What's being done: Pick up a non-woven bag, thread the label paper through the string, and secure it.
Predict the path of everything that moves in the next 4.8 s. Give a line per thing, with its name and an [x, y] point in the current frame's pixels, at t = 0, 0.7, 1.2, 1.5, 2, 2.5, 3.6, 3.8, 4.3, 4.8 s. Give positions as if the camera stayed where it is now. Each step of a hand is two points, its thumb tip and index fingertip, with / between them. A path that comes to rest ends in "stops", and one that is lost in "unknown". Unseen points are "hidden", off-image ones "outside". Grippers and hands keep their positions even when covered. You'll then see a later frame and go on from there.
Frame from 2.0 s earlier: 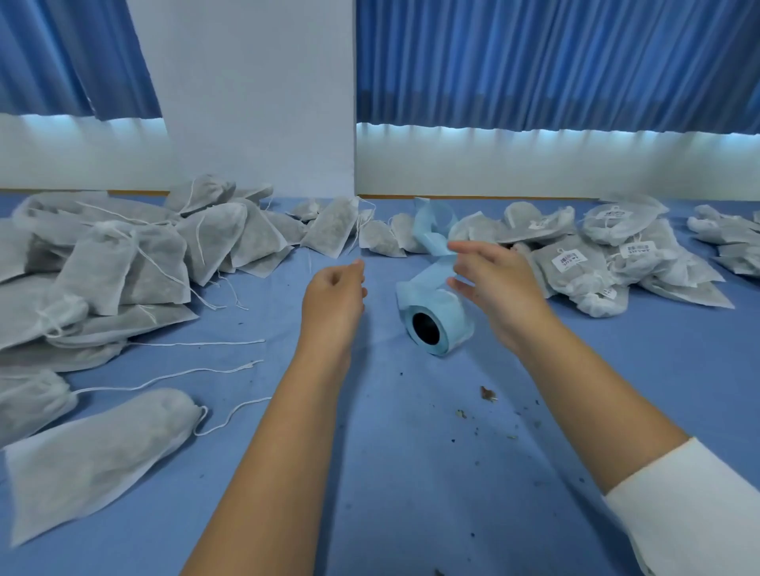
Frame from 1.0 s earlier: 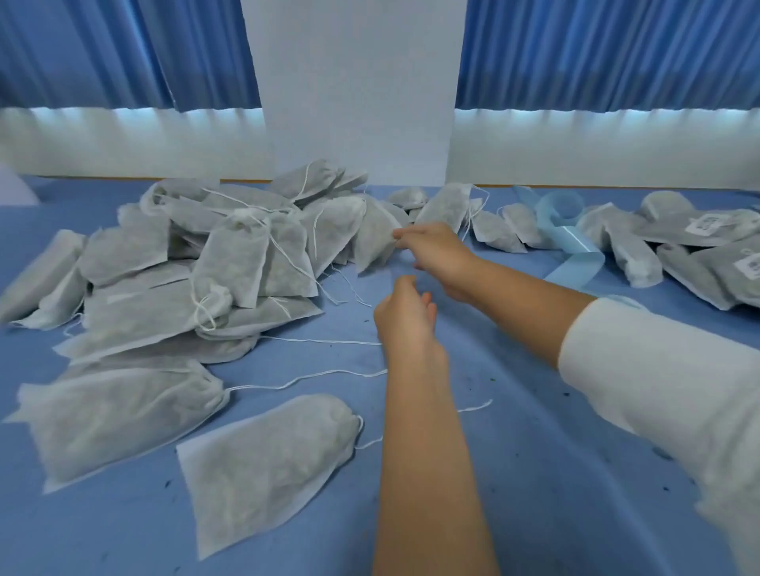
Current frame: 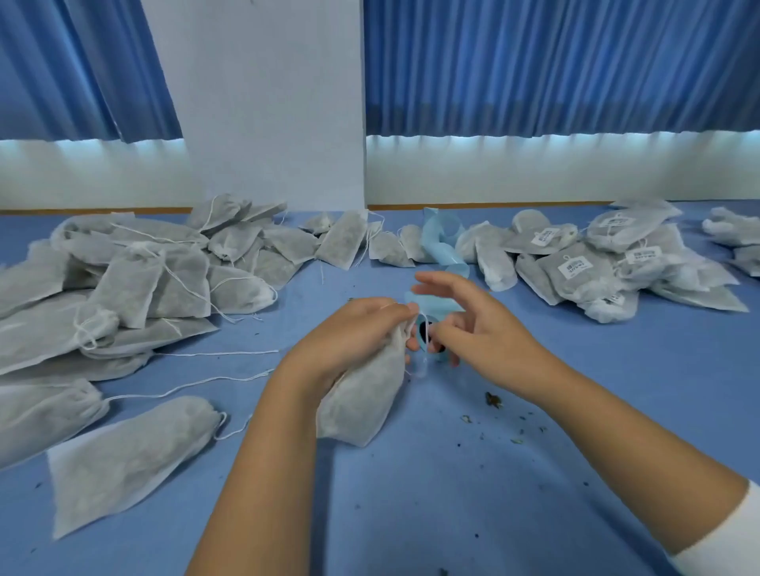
white non-woven drawstring bag: [363, 393] [375, 402] [426, 382] [430, 406] [438, 404] [431, 402] [427, 414] [428, 412] [429, 406] [426, 403]
left hand: [420, 310]/[414, 337] [415, 331]/[419, 348] [421, 310]/[447, 303] [449, 330]/[459, 347] [458, 320]/[469, 333] [457, 325]/[463, 338] [462, 344]/[449, 358] [460, 334]/[454, 352] [457, 325]/[465, 336] [438, 308]/[461, 331]
right hand: [433, 328]/[414, 281] [453, 343]/[446, 336] [447, 346]/[440, 344] [471, 321]/[464, 316] [481, 319]/[491, 292] [456, 331]/[474, 323] [462, 340]/[474, 338] [460, 338]/[478, 335] [465, 332]/[456, 325] [462, 325]/[455, 326]

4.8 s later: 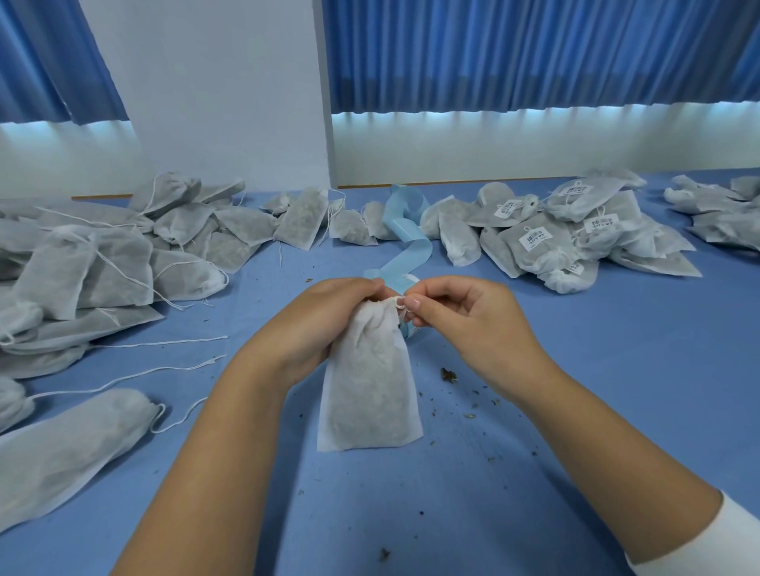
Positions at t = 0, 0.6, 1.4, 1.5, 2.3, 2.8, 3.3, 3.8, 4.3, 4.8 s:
white non-woven drawstring bag: [369, 382] [366, 390] [398, 418] [401, 419] [373, 361] [381, 301] [374, 282] [351, 267] [367, 284] [366, 285]
label roll with blue backing strip: [406, 318] [406, 318] [406, 318] [406, 318] [406, 318] [406, 318] [406, 318] [403, 313] [388, 351] [387, 347]
white barcode label: hidden hidden hidden hidden hidden hidden hidden [413, 329] [395, 337] [399, 336]
left hand: [384, 283]/[408, 306] [395, 309]/[403, 326] [435, 288]/[441, 304] [437, 289]/[442, 304] [379, 293]/[377, 304] [349, 245]/[361, 266] [374, 269]/[360, 255] [328, 252]/[345, 271] [346, 260]/[344, 285] [347, 264]/[355, 288]
right hand: [409, 300]/[402, 302] [413, 295]/[404, 294] [444, 286]/[446, 290] [447, 290]/[452, 290] [458, 250]/[450, 254] [398, 300]/[393, 303] [432, 281]/[417, 265] [413, 315]/[411, 288] [393, 323]/[394, 314] [407, 327]/[398, 317]

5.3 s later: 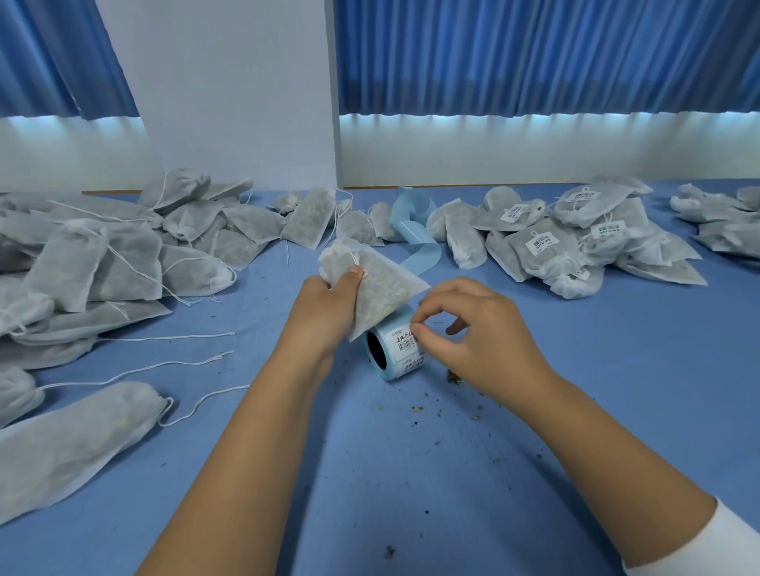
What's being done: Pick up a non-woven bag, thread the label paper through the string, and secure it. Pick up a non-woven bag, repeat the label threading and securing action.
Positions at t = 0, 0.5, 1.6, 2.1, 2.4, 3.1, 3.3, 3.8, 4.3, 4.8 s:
white non-woven drawstring bag: [373, 285] [381, 292] [410, 286] [426, 295] [423, 290] [410, 290] [394, 284] [508, 228] stops
label roll with blue backing strip: [395, 348] [405, 361] [411, 370] stops
white barcode label: [404, 341] [405, 340] [436, 264] [430, 278] [428, 273] [410, 274] [396, 263] [504, 226] stops
white barcode label: [410, 363] [412, 370] [420, 377] stops
left hand: [354, 263]/[352, 290] [363, 270]/[356, 290] [420, 283]/[406, 252] [443, 294]/[431, 258] [411, 259]/[418, 258] [395, 251]/[399, 269] [378, 243]/[377, 286] [364, 259]/[374, 271] [309, 274]/[320, 279] [286, 276]/[286, 273]
right hand: [416, 325]/[411, 325] [418, 335]/[419, 333] [455, 259]/[446, 255] [441, 276]/[450, 278] [432, 275]/[458, 240] [425, 282]/[447, 241] [421, 290]/[428, 278] [466, 270]/[450, 246] [363, 254]/[362, 257] [358, 258]/[365, 249]

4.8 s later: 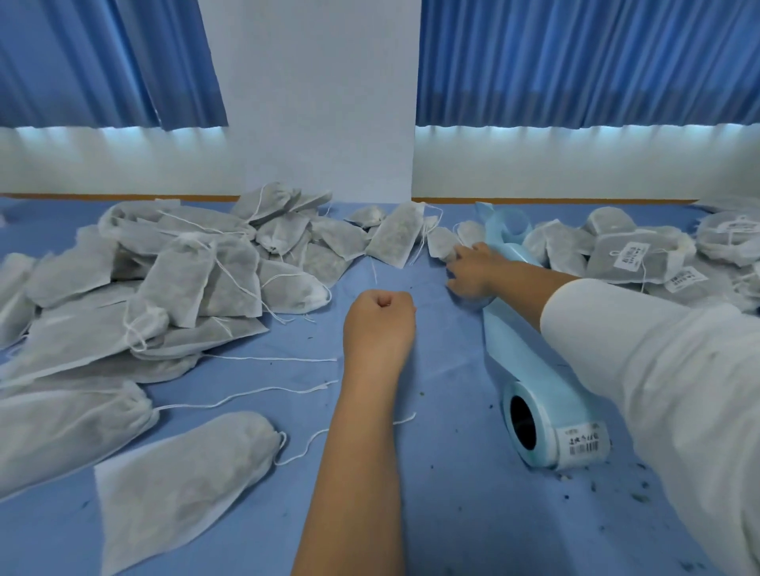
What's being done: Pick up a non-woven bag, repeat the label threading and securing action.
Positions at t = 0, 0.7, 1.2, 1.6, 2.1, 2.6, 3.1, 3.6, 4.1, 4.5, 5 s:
white non-woven drawstring bag: [444, 245] [440, 243] [388, 306] [466, 308] [517, 339] [474, 402] [496, 390] [484, 435] [508, 432] [504, 432] [491, 431]
left hand: [400, 304]/[401, 301] [388, 303]/[395, 310] [388, 270]/[402, 296] [452, 323]/[457, 324] [553, 364]/[537, 338] [540, 352]/[539, 361] [542, 287]/[571, 293] [562, 353]/[576, 377] [555, 331]/[573, 345] [562, 338]/[577, 351] [553, 341]/[554, 354]
right hand: [450, 280]/[453, 270] [438, 278]/[447, 264] [454, 324]/[410, 321] [544, 331]/[515, 285] [545, 347]/[531, 322] [589, 319]/[572, 312] [581, 325]/[567, 315] [593, 320]/[575, 318] [579, 340]/[587, 297] [553, 344]/[570, 316] [553, 354]/[567, 337]

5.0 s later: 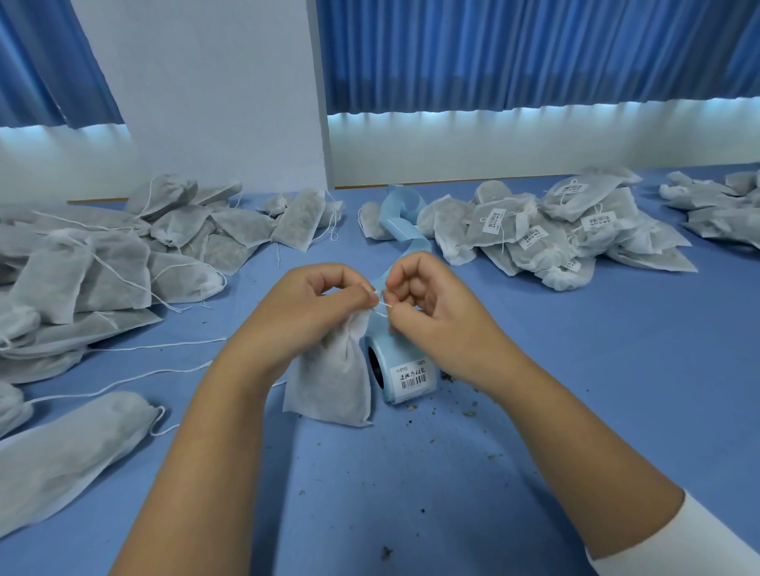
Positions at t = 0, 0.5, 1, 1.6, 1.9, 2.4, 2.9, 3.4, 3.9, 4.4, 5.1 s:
white non-woven drawstring bag: [330, 373] [330, 373] [331, 375] [331, 375] [337, 376] [346, 380] [352, 377] [347, 380] [362, 398] [363, 392] [338, 335]
left hand: [381, 293]/[377, 302] [373, 291]/[370, 306] [371, 296]/[368, 315] [381, 293]/[375, 310] [384, 292]/[386, 307] [379, 291]/[385, 298] [374, 281]/[391, 303] [374, 273]/[382, 286] [383, 269]/[389, 283] [378, 268]/[379, 280] [345, 278]/[347, 279]
right hand: [384, 304]/[386, 287] [387, 309]/[396, 304] [389, 307]/[388, 304] [386, 308]/[407, 291] [381, 301]/[378, 282] [387, 285]/[380, 280] [407, 260]/[401, 262] [424, 249]/[417, 253] [439, 254]/[423, 259] [418, 272]/[411, 275] [397, 259]/[394, 259]

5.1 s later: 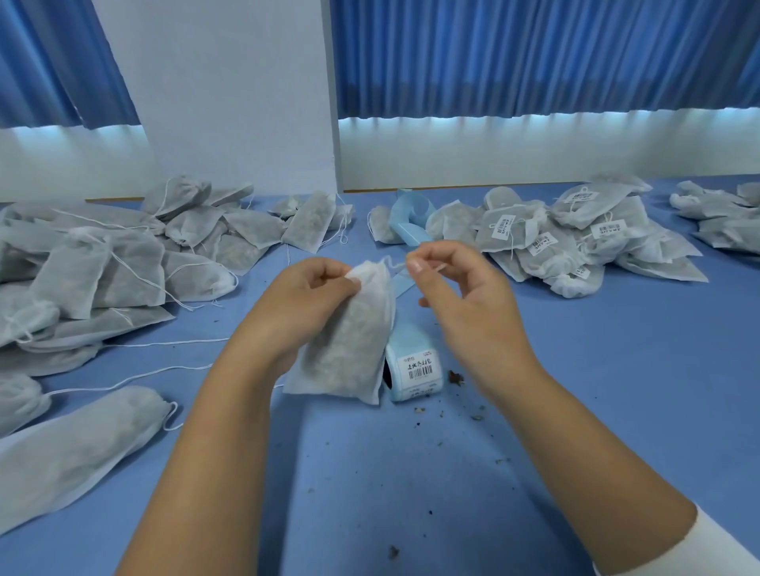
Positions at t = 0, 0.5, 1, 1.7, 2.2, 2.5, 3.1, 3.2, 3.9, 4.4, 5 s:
white non-woven drawstring bag: [349, 336] [351, 302] [353, 292] [365, 305] [359, 306] [360, 306] [362, 306] [361, 307] [388, 307] [398, 305] [389, 319]
label roll with blue backing strip: [413, 366] [413, 366] [413, 366] [399, 357] [395, 356] [397, 357] [395, 360] [394, 358] [411, 368] stops
white barcode label: [419, 368] [419, 368] [419, 368] [403, 331] [395, 339] [398, 342] [397, 346] [404, 334] hidden hidden [407, 288]
left hand: [356, 281]/[359, 282] [335, 234]/[338, 259] [351, 261]/[345, 267] [346, 283]/[357, 296] [344, 292]/[367, 297] [351, 292]/[366, 298] [351, 293]/[363, 301] [348, 295]/[360, 302] [383, 261]/[383, 266] [412, 301]/[399, 268] [409, 310]/[400, 280]
right hand: [409, 263]/[407, 262] [362, 311]/[355, 305] [404, 327]/[401, 276] [406, 332]/[397, 306] [403, 338]/[386, 312] [408, 339]/[391, 316] [409, 328]/[403, 329] [413, 326]/[415, 328] [414, 297]/[429, 246] [425, 288]/[443, 247] [421, 284]/[415, 296]

